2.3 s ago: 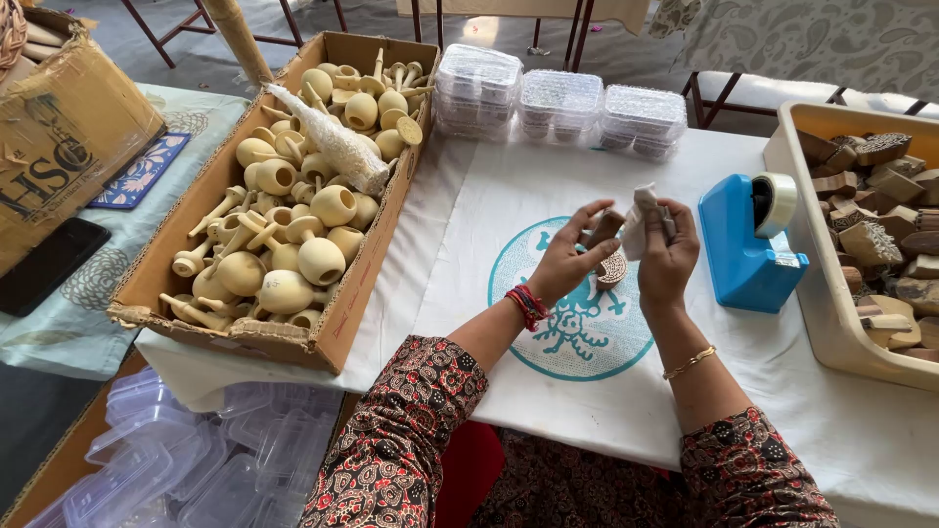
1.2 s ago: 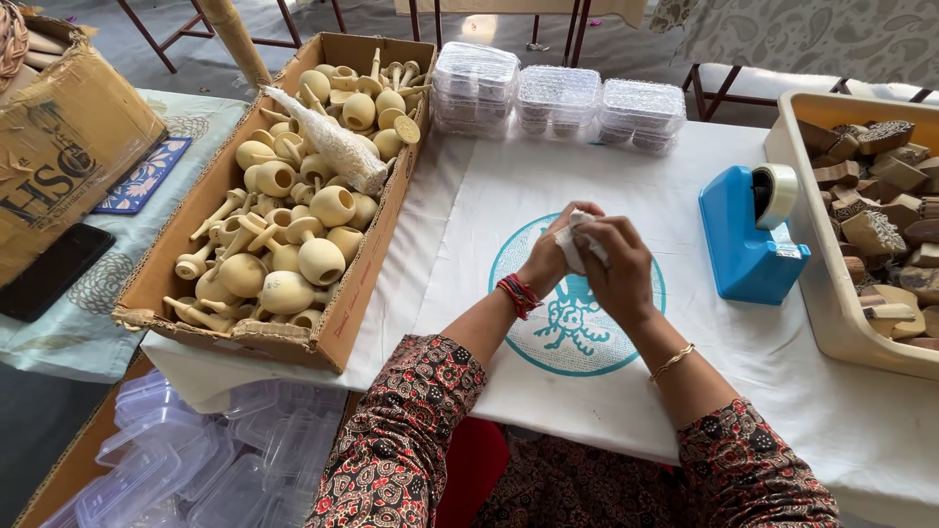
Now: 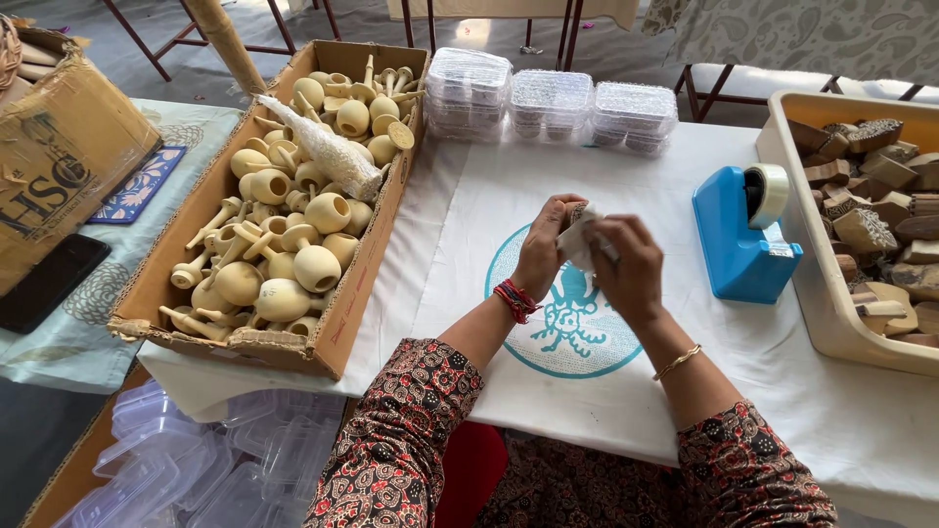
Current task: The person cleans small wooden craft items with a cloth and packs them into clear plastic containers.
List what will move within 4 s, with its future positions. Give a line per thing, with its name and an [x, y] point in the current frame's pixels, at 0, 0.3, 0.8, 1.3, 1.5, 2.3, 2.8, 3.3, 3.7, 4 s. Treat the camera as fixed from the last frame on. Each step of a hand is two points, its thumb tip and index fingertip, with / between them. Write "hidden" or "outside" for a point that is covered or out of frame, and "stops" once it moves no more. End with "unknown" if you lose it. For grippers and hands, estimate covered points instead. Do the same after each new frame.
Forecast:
small white cloth: [581, 238] [602, 228] [597, 232] [595, 235] [575, 243] [570, 256] [559, 258] [560, 252] [560, 253] [585, 235]
carved paisley wooden stamp block: [577, 216] [581, 239] [579, 232] [577, 241] [576, 237] [571, 220] [564, 218] [569, 217] [569, 220] [569, 229]
left hand: [555, 202]/[584, 200] [580, 216]/[604, 218] [563, 208]/[595, 208] [569, 211]/[592, 216] [561, 207]/[584, 213] [553, 203]/[574, 211] [546, 204]/[566, 209] [551, 203]/[571, 210] [553, 206]/[573, 212] [562, 211]/[581, 217]
right hand: [589, 238]/[592, 227] [611, 220]/[614, 209] [601, 224]/[603, 213] [603, 225]/[606, 218] [583, 243]/[579, 227] [573, 250]/[573, 236] [564, 255]/[561, 238] [564, 250]/[565, 235] [568, 248]/[568, 233] [593, 225]/[596, 218]

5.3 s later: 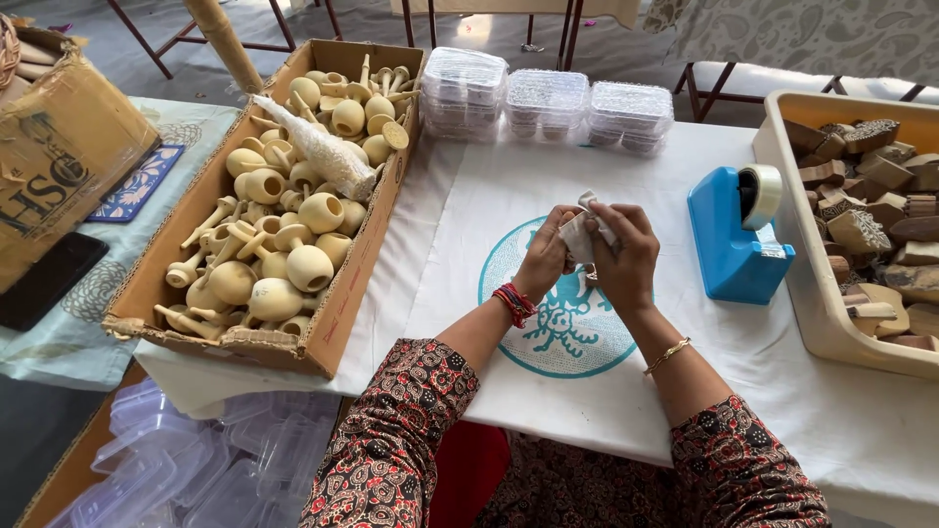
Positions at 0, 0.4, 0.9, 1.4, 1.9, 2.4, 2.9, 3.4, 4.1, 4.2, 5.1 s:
small white cloth: [582, 233] [585, 239] [605, 232] [594, 233] [578, 230] [583, 229] [587, 233] [588, 236] [611, 236] [610, 239] [611, 251]
carved paisley wooden stamp block: hidden [566, 234] [572, 234] [570, 240] hidden hidden hidden hidden [585, 237] stops
left hand: [568, 221]/[584, 220] [565, 211]/[574, 225] [594, 245]/[593, 221] [592, 250]/[585, 219] [568, 234]/[570, 223] [571, 238]/[573, 224] [578, 236]/[576, 221] [578, 240]/[577, 231] [587, 244]/[585, 228] [587, 246]/[583, 229] [589, 261]/[598, 241]
right hand: [588, 223]/[591, 203] [588, 227]/[586, 221] [616, 213]/[602, 214] [590, 226]/[594, 211] [575, 230]/[579, 218] [575, 232]/[586, 217] [580, 234]/[587, 218] [580, 235]/[588, 221] [604, 225]/[602, 227] [601, 227]/[599, 230] [592, 255]/[587, 244]

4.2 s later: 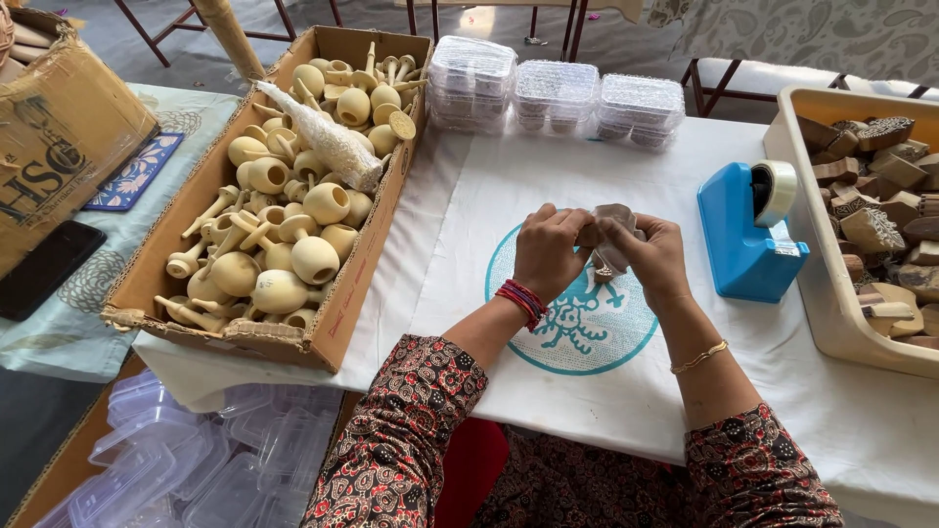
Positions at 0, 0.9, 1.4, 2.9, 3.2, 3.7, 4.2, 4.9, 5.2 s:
small white cloth: [615, 235] [615, 248] [627, 235] [634, 239] [615, 246] [605, 229] [634, 249] [579, 236] [602, 252]
carved paisley wooden stamp block: [590, 233] [593, 229] [595, 226] [597, 235] [564, 236] hidden hidden hidden [552, 235]
carved paisley wooden stamp block: [603, 271] [603, 271] [603, 271] [603, 271] [603, 261] [590, 233] [590, 229] [576, 219] [587, 239]
left hand: [592, 241]/[589, 225] [593, 256]/[603, 236] [605, 239]/[597, 213] [610, 250]/[604, 225] [561, 226]/[556, 211] [594, 230]/[599, 224] [578, 205]/[597, 217] [555, 201]/[580, 202] [576, 213]/[594, 225]
right hand: [606, 223]/[604, 225] [597, 251]/[592, 239] [623, 223]/[607, 226] [624, 225]/[613, 235] [606, 246]/[610, 238] [583, 256]/[596, 202] [654, 202]/[651, 194] [580, 241]/[574, 226] [601, 230]/[596, 219]

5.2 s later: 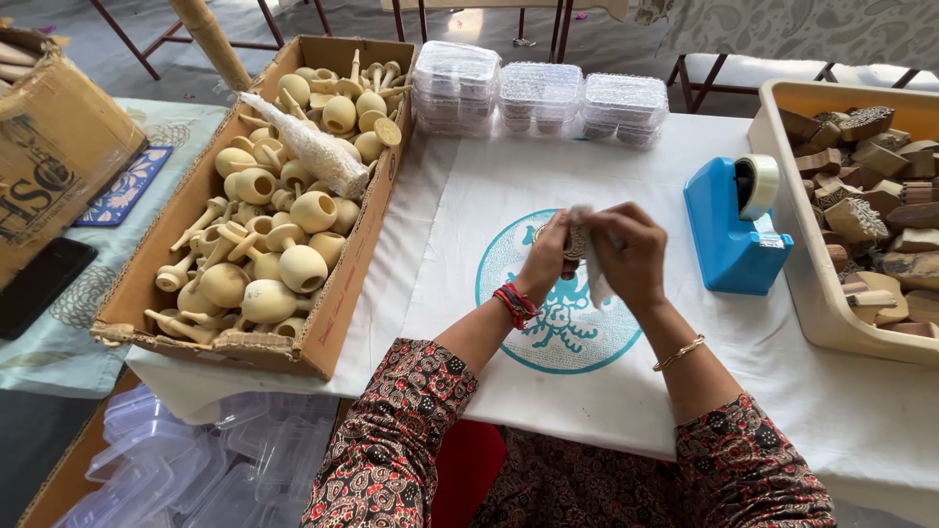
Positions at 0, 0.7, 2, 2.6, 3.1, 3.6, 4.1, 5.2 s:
small white cloth: [590, 249] [576, 255] [602, 263] [605, 275] [570, 210] [574, 208] [603, 228] [598, 230]
carved paisley wooden stamp block: [575, 238] [569, 212] [580, 233] [564, 214] [557, 229] [555, 231] [588, 215] [584, 220]
left hand: [564, 212]/[584, 223] [540, 201]/[576, 197] [605, 252]/[594, 217] [574, 216]/[569, 194] [577, 232]/[576, 224] [573, 227]/[572, 212] [586, 235]/[575, 211] [593, 235]/[583, 205]
right hand: [589, 227]/[582, 217] [576, 233]/[569, 222] [593, 217]/[586, 217] [617, 263]/[600, 248] [559, 239]/[556, 218] [563, 232]/[561, 212] [584, 223]/[584, 211] [579, 225]/[589, 209]

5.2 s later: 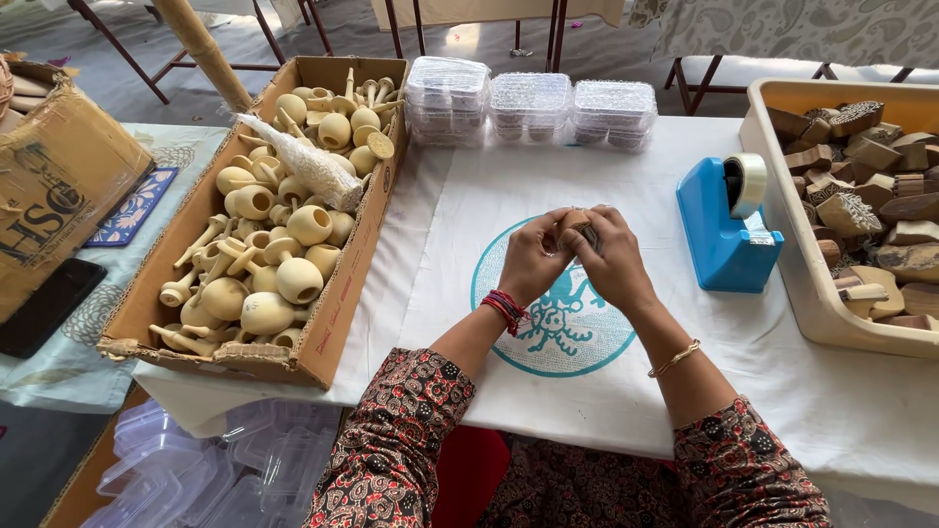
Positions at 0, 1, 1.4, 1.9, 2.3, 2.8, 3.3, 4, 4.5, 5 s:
small white cloth: [588, 235] [622, 230] [602, 252] [597, 244] [596, 253] [591, 247] [597, 245] [605, 249] [614, 240] [630, 220]
carved paisley wooden stamp block: [574, 224] [553, 216] [577, 241] [578, 239] [557, 240] stops
clear plastic container: hidden hidden hidden hidden hidden hidden hidden [270, 521] [498, 312] [513, 277]
left hand: [583, 239]/[573, 210] [562, 218]/[541, 200] [587, 255]/[566, 227] [539, 226]/[529, 208] [497, 268]/[494, 249] [97, 480]/[52, 476] [290, 451]/[290, 437] [211, 515]/[226, 481] [495, 372]/[479, 300] [497, 316]/[501, 235]
right hand: [569, 230]/[579, 214] [615, 207]/[611, 201] [572, 284]/[573, 213] [567, 262]/[586, 216] [599, 261]/[591, 240] [585, 246]/[585, 233] [587, 246]/[587, 230] [612, 274]/[603, 236] [629, 239]/[611, 231] [633, 198]/[623, 204]

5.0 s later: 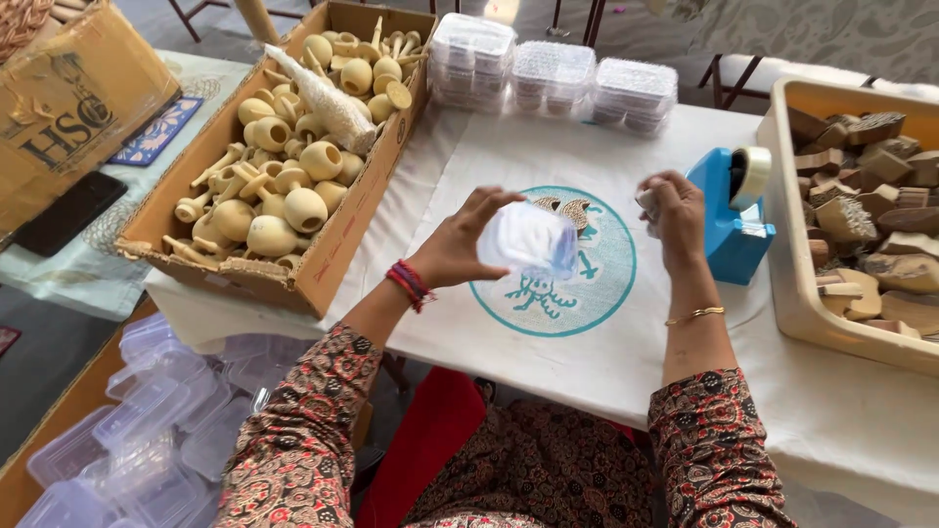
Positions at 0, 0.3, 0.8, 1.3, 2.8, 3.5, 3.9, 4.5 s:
small white cloth: [648, 202] [602, 173] [616, 167] hidden hidden [651, 187] [621, 195] [614, 205]
clear plastic container: [528, 241] [575, 200] [579, 210] [575, 209] [576, 210] [593, 211] [592, 213] [593, 232]
left hand: [507, 276]/[522, 197] [574, 236]/[584, 155] [586, 247]/[576, 170] [588, 246]/[574, 165] [587, 250]/[580, 161] [598, 251]/[574, 171] [600, 253]/[577, 175] [604, 243]/[593, 188]
right hand: [655, 180]/[644, 186] [596, 197]/[619, 143] [610, 186]/[629, 150] [596, 192]/[615, 158] [593, 194]/[603, 156] [665, 173]/[683, 158] [642, 174]/[639, 173] [625, 189]/[632, 182]

